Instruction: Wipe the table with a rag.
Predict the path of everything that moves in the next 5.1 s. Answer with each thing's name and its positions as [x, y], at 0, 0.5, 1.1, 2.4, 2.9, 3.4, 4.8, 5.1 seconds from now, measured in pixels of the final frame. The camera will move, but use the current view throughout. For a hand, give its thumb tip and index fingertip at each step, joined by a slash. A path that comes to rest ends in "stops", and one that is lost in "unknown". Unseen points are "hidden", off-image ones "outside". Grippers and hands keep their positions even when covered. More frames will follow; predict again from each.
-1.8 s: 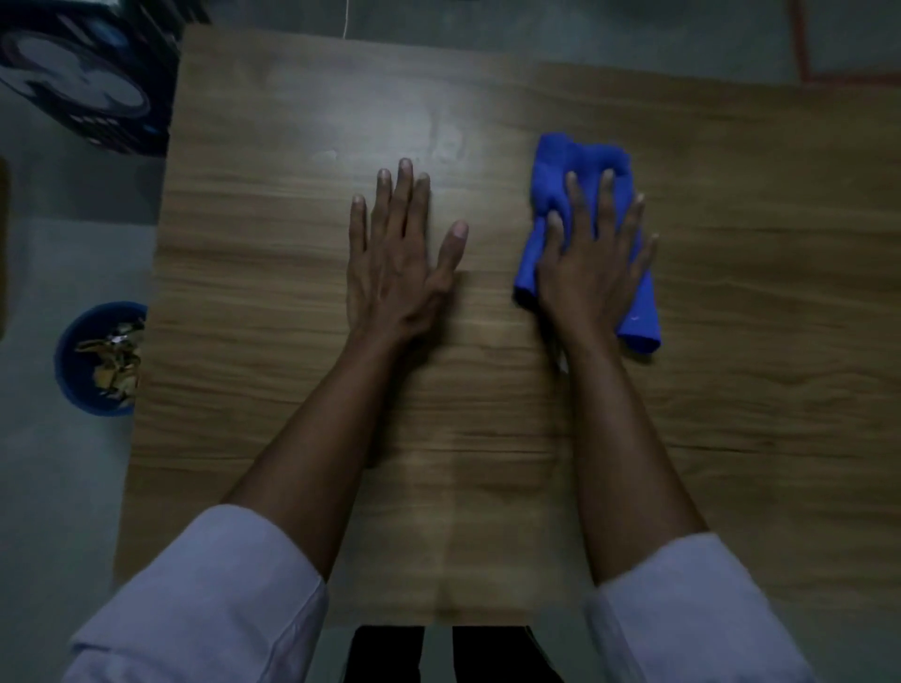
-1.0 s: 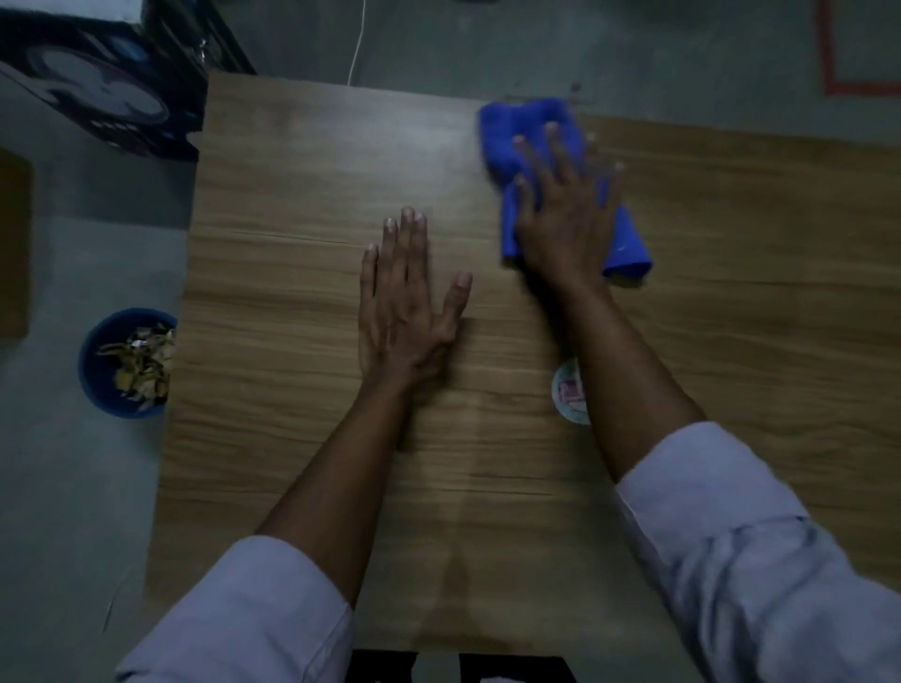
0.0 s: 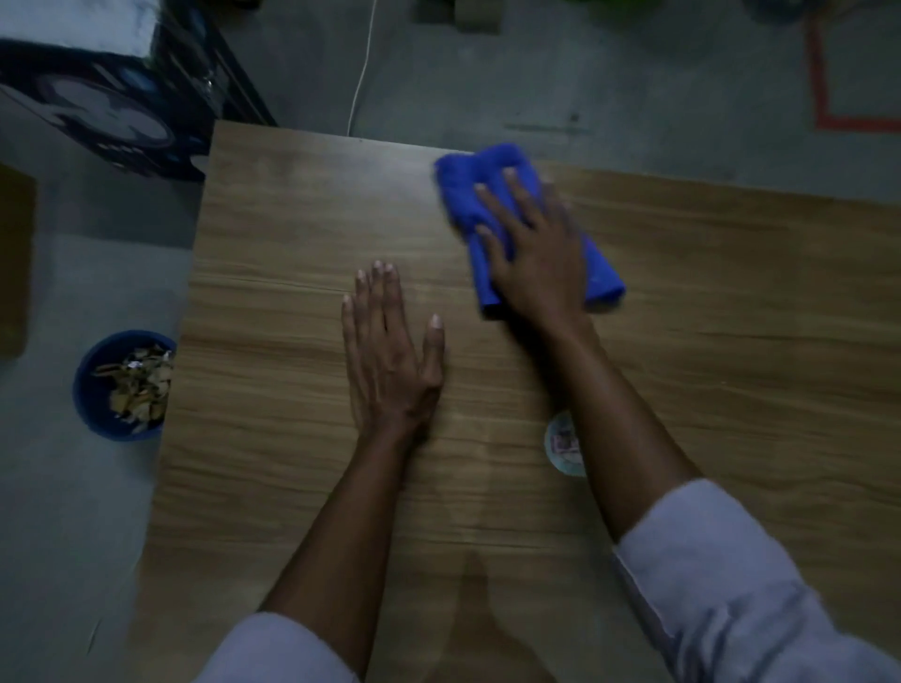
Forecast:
blue rag: [518, 232] [451, 255] [470, 301] [524, 205] [520, 270] [518, 356] [506, 483] [429, 651]
left hand: [429, 315]/[383, 271] [428, 338]/[376, 273] [431, 317]/[370, 275] [416, 320]/[367, 276] [415, 348]/[371, 288] [420, 419]/[416, 365] [342, 584]/[348, 534] [335, 662]/[340, 605]
right hand: [487, 230]/[490, 188] [425, 261]/[414, 221] [440, 319]/[417, 275] [486, 195]/[488, 152] [508, 257]/[495, 223] [536, 369]/[492, 322] [484, 487]/[465, 445] outside/[365, 660]

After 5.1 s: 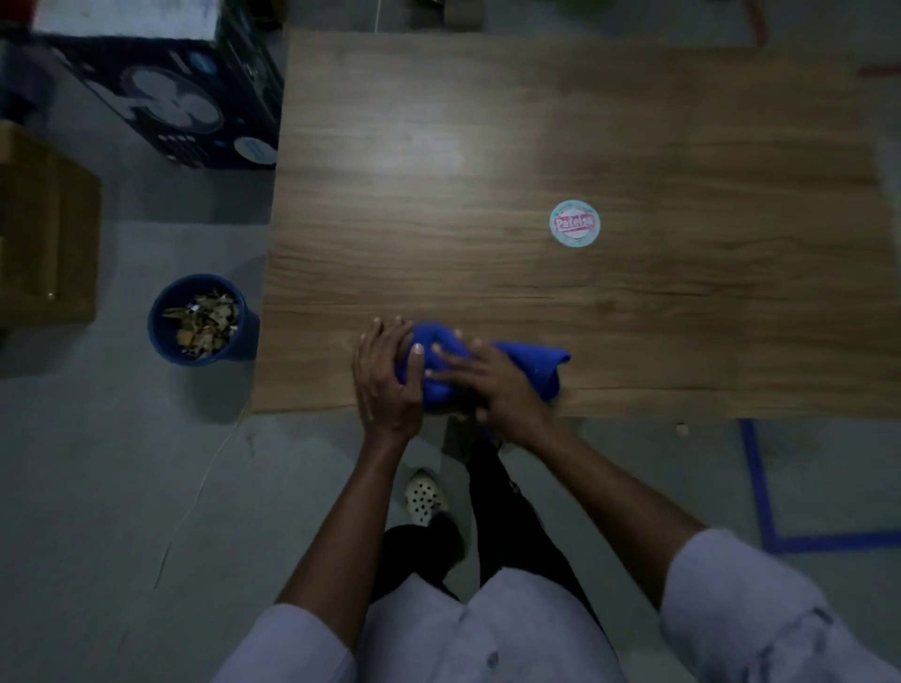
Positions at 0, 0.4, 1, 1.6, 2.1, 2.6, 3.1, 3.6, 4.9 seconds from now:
blue rag: [479, 368] [540, 353] [520, 377] [480, 343] [487, 315] [475, 245] [487, 227] [508, 158] [442, 107]
left hand: [414, 347]/[411, 330] [391, 390]/[380, 362] [373, 392]/[367, 369] [360, 364]/[347, 330] [370, 351]/[347, 318] [393, 269]/[371, 238] [392, 201]/[376, 180] [392, 154]/[376, 135] [409, 120]/[377, 101]
right hand: [482, 408]/[432, 373] [506, 360]/[504, 325] [487, 362]/[510, 335] [449, 330]/[471, 301] [456, 295]/[493, 266] [445, 230]/[475, 198] [451, 217]/[468, 183] [478, 143]/[499, 119] [400, 110]/[413, 79]

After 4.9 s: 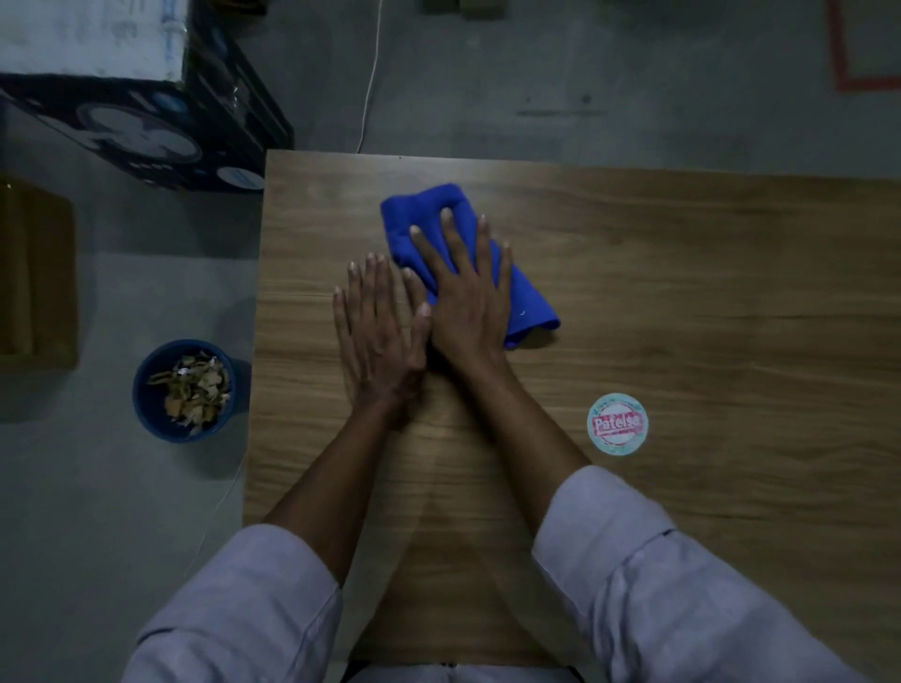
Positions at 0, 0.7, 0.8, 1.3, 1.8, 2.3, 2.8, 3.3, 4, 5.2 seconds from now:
blue rag: [462, 268] [392, 210] [401, 224] [386, 200] [492, 221] [513, 266] [438, 213] [446, 201] [465, 217] [478, 419]
left hand: [419, 303]/[378, 262] [404, 315]/[357, 274] [407, 324]/[360, 272] [416, 322]/[380, 276] [418, 338]/[367, 264] [414, 337]/[364, 268] [415, 339]/[364, 269] [415, 336]/[364, 266] [415, 309]/[366, 270] [391, 580]/[348, 511]
right hand: [407, 276]/[424, 229] [341, 217]/[348, 180] [357, 233]/[360, 198] [352, 207]/[352, 156] [462, 217]/[474, 175] [484, 264]/[479, 222] [426, 228]/[396, 187] [426, 211]/[407, 173] [427, 225]/[420, 183] [461, 434]/[438, 387]

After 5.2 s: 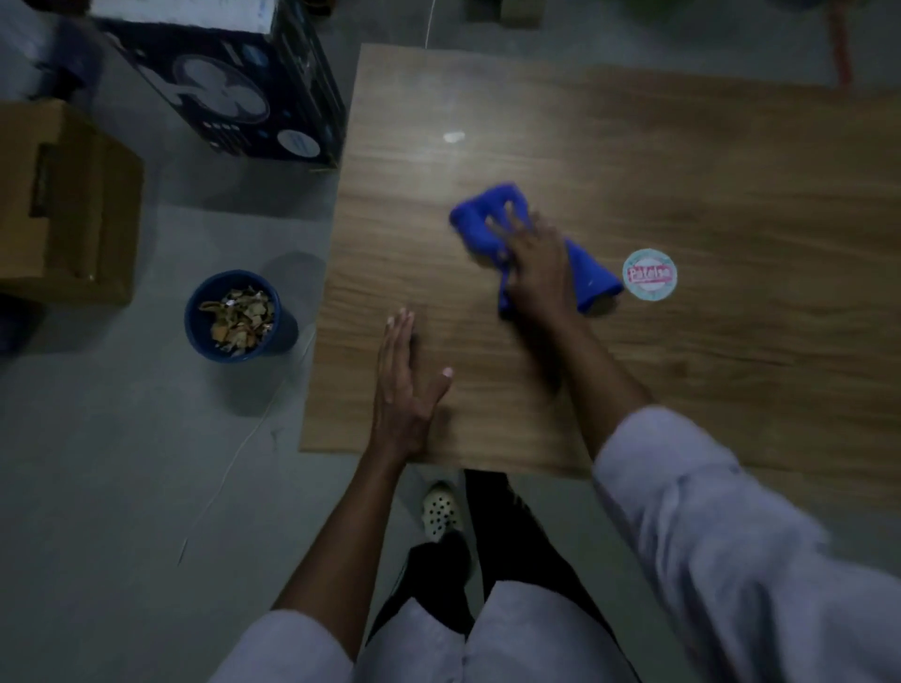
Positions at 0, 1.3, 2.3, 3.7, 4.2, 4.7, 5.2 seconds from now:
blue rag: [527, 253] [562, 455] [377, 430] [444, 287] [449, 215] [451, 193] [466, 170]
left hand: [449, 365]/[411, 317] [410, 470]/[383, 412] [347, 450]/[309, 402] [401, 329]/[340, 293] [413, 265]/[362, 239] [410, 161]/[377, 140] [412, 168]/[379, 142]
right hand: [511, 264]/[492, 228] [530, 442]/[550, 404] [336, 450]/[336, 399] [411, 292]/[415, 251] [413, 214]/[416, 173] [425, 185]/[429, 152] [438, 161]/[446, 130]

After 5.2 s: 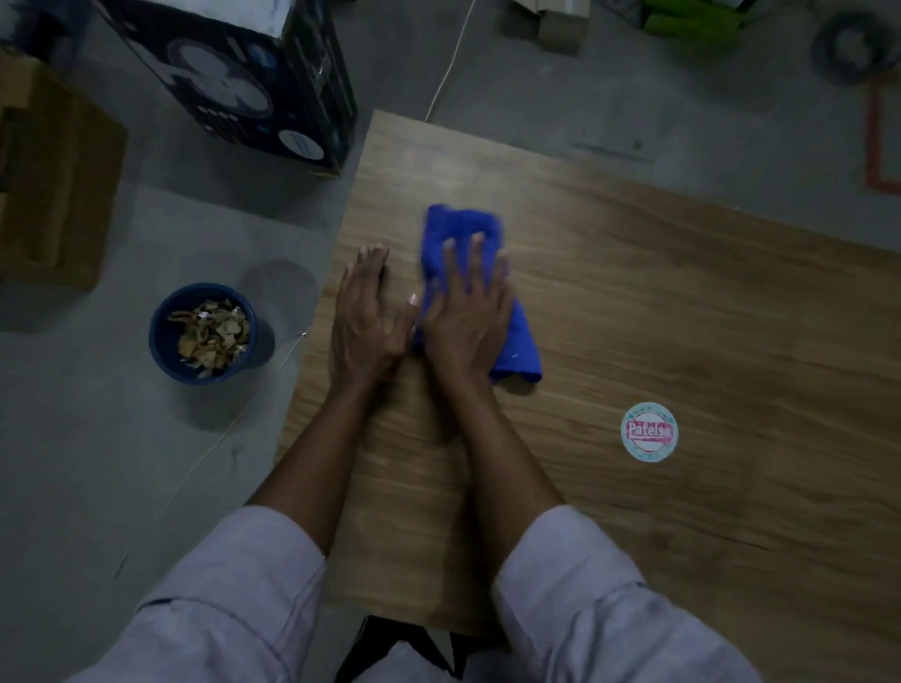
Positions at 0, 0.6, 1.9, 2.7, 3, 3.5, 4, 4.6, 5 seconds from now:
blue rag: [472, 293] [433, 274] [538, 216] [411, 197] [450, 151] [507, 180] [488, 194] [494, 187] [445, 157]
left hand: [411, 293]/[379, 249] [403, 299]/[378, 244] [423, 315]/[388, 244] [417, 308]/[381, 251] [426, 317]/[394, 247] [410, 314]/[384, 291] [411, 296]/[377, 274] [408, 292]/[367, 266] [410, 290]/[366, 265]
right hand: [441, 282]/[456, 244] [399, 283]/[399, 241] [512, 205]/[535, 167] [379, 207]/[377, 167] [421, 154]/[417, 112] [480, 178]/[484, 143] [465, 202]/[458, 155] [462, 172]/[477, 128] [422, 166]/[409, 126]

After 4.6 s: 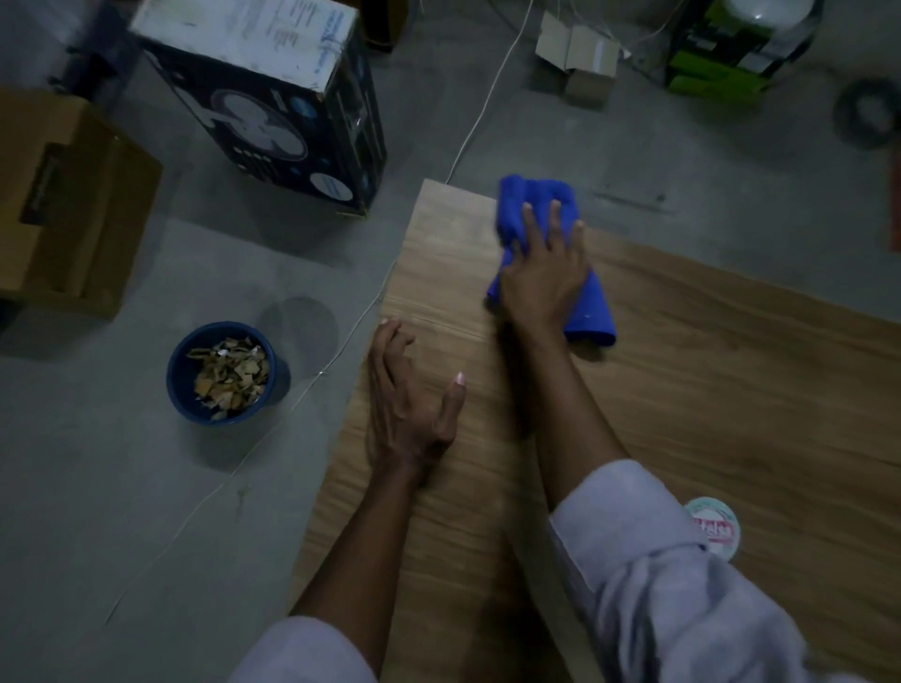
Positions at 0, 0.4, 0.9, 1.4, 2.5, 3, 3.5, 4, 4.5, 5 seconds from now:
blue rag: [546, 260] [497, 229] [470, 287] [541, 375] [521, 248] [695, 327] [680, 391] [448, 296] [607, 367] [627, 459]
left hand: [457, 371]/[414, 339] [460, 371]/[412, 338] [450, 382]/[412, 346] [455, 421]/[422, 360] [454, 387]/[416, 336] [471, 399]/[442, 345] [464, 412]/[441, 370] [423, 380]/[395, 345] [416, 410]/[405, 376] [351, 490]/[358, 459]
right hand: [514, 245]/[531, 202] [473, 237]/[462, 197] [447, 297]/[427, 256] [506, 388]/[507, 333] [491, 251]/[505, 208] [660, 301]/[693, 277] [668, 411]/[686, 363] [426, 324]/[411, 288] [557, 374]/[571, 332] [610, 479]/[617, 425]

